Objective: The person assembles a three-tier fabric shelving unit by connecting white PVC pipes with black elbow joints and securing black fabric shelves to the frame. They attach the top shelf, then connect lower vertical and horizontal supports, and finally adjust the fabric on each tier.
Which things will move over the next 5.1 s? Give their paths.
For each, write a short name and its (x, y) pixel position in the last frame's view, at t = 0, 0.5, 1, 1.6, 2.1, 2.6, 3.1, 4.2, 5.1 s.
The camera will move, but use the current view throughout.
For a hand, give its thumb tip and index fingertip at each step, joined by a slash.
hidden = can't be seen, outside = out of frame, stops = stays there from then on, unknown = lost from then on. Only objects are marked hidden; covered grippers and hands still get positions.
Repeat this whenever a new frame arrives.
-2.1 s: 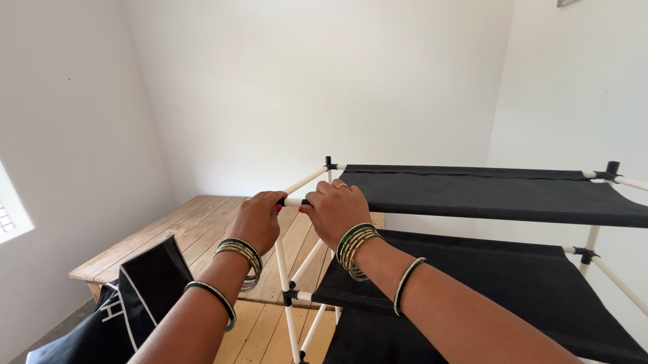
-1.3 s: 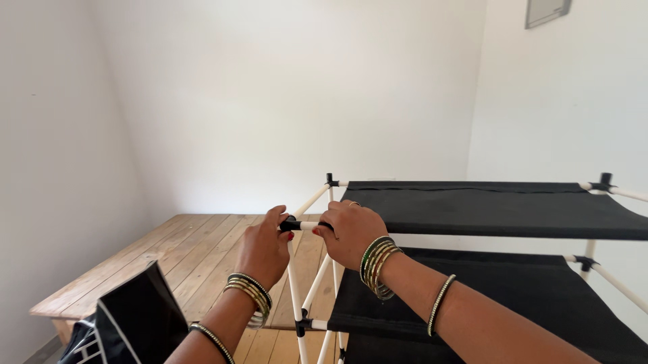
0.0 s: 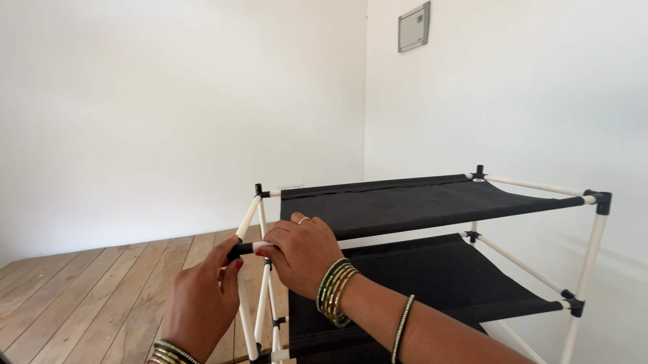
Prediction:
white pipe shelving unit with black fabric shelves: (410, 273) (419, 277) (426, 282) (411, 302) (416, 297) (413, 298) (420, 287) (454, 289) (413, 274)
left hand: (239, 263)/(234, 238) (239, 264)/(235, 241) (242, 267)/(225, 240) (340, 235)/(336, 211) (334, 227)/(338, 218) (329, 228)/(332, 220) (326, 232)/(328, 212) (488, 213)/(476, 198) (498, 213)/(493, 205)
right hand: (257, 247)/(274, 252) (261, 248)/(274, 251) (304, 242)/(305, 233) (377, 221)/(381, 210) (373, 225)/(379, 220) (370, 225)/(372, 218) (436, 206)/(430, 208) (581, 170)/(560, 173) (594, 179)/(557, 182)

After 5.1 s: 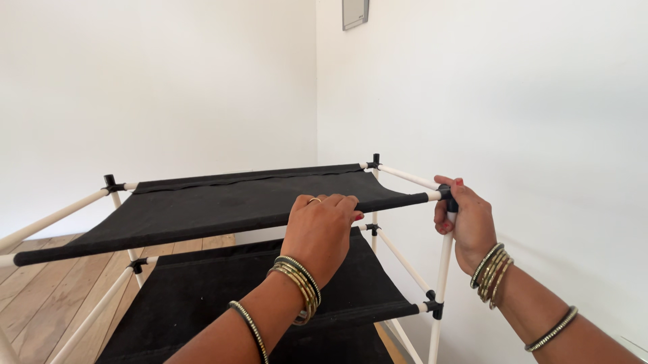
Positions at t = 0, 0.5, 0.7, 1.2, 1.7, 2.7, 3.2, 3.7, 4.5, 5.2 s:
white pipe shelving unit with black fabric shelves: (258, 283) (295, 291) (284, 289) (264, 296) (253, 293) (244, 301) (246, 309) (231, 316) (257, 288) (277, 273)
left hand: (351, 217)/(351, 207) (329, 220)/(317, 209) (302, 226)/(287, 215) (228, 246)/(212, 230) (170, 253)/(154, 238) (160, 260)/(131, 270) (168, 264)/(149, 265) (71, 250)/(90, 261) (38, 280)/(62, 274) (54, 271)/(71, 277)
right hand: (459, 179)/(432, 181) (460, 180)/(437, 184) (478, 175)/(446, 181) (452, 167)/(438, 164) (291, 219)/(297, 205) (199, 257)/(212, 243) (210, 261)/(222, 244) (164, 267)/(181, 251) (39, 294)/(60, 283) (34, 278)/(65, 279)

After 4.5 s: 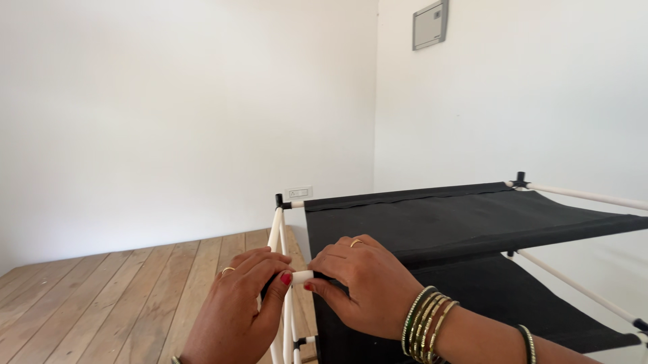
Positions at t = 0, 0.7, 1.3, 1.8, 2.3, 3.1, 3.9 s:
white pipe shelving unit with black fabric shelves: (446, 288) (464, 274) (395, 279) (395, 279) (384, 267) (393, 274) (392, 274)
left hand: (283, 276)/(289, 271) (285, 268)/(287, 274) (258, 223)/(257, 240) (256, 197)/(254, 201) (268, 198)/(267, 200) (278, 203)/(272, 220) (266, 204)/(265, 222)
right hand: (311, 288)/(314, 279) (307, 273)/(314, 275) (281, 207)/(292, 215) (292, 191)/(300, 194) (289, 206)/(292, 209) (284, 208)/(292, 216) (284, 212)/(303, 215)

